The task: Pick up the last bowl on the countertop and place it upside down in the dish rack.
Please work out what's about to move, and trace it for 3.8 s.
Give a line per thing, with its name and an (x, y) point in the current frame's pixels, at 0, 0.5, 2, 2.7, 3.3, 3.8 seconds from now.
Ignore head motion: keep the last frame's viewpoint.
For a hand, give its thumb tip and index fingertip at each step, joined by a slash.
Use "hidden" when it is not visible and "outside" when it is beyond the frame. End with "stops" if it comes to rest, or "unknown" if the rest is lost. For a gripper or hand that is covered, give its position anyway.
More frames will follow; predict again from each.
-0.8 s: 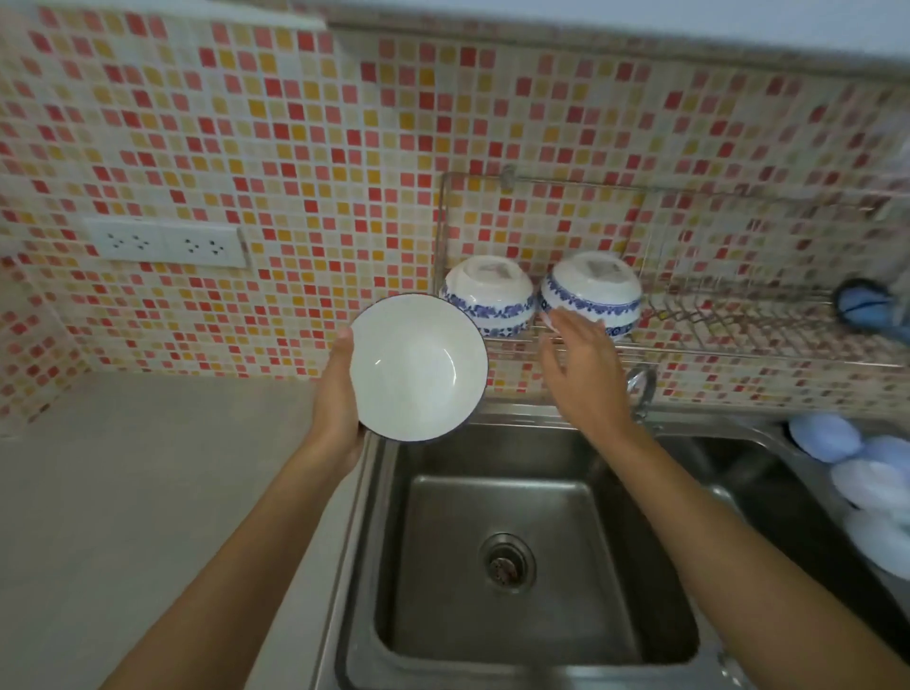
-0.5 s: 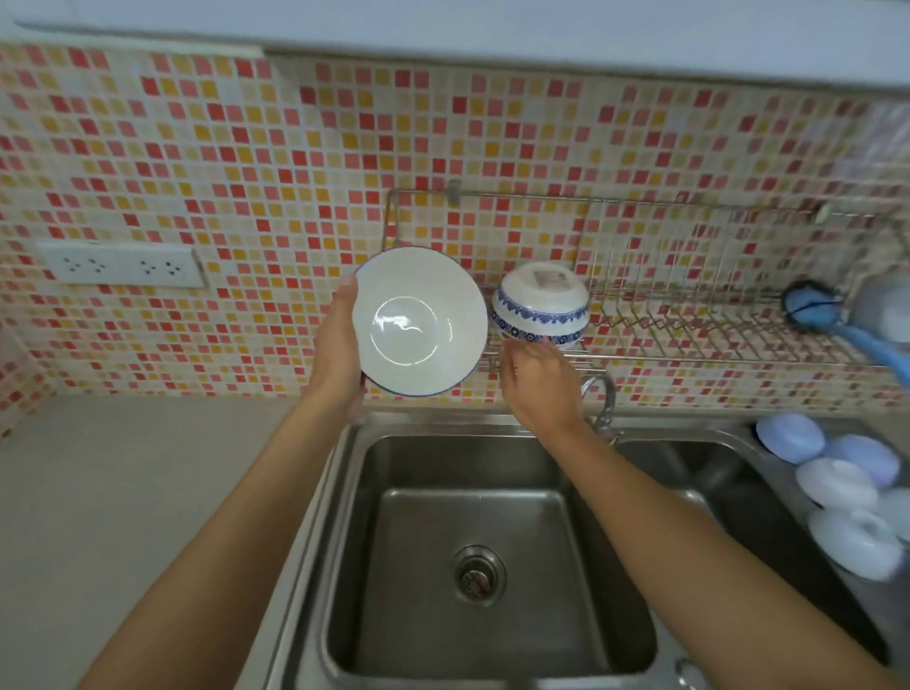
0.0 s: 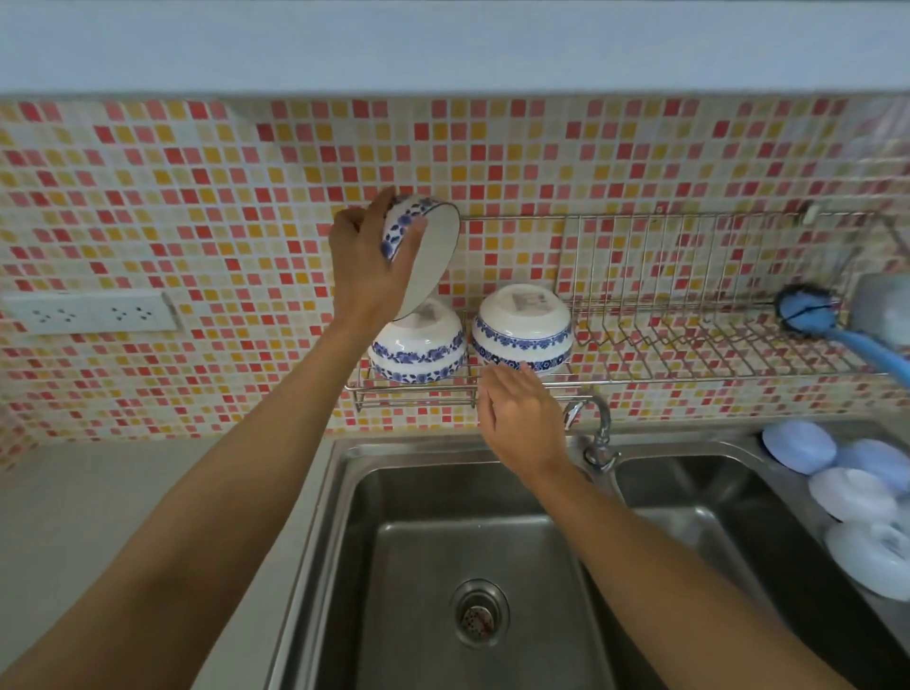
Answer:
white bowl with blue floral pattern: (419, 253) (437, 266) (432, 321) (425, 320) stops
left hand: (418, 221)/(393, 194) (457, 275)/(434, 233) (456, 361)/(450, 308) (456, 368)/(445, 294) (444, 363)/(423, 315) (434, 402)/(409, 364)
right hand: (488, 383)/(486, 371) (487, 385)/(486, 368) (488, 384)/(486, 371) (486, 378)/(486, 367) (532, 362)/(548, 317) (536, 380)/(548, 349)

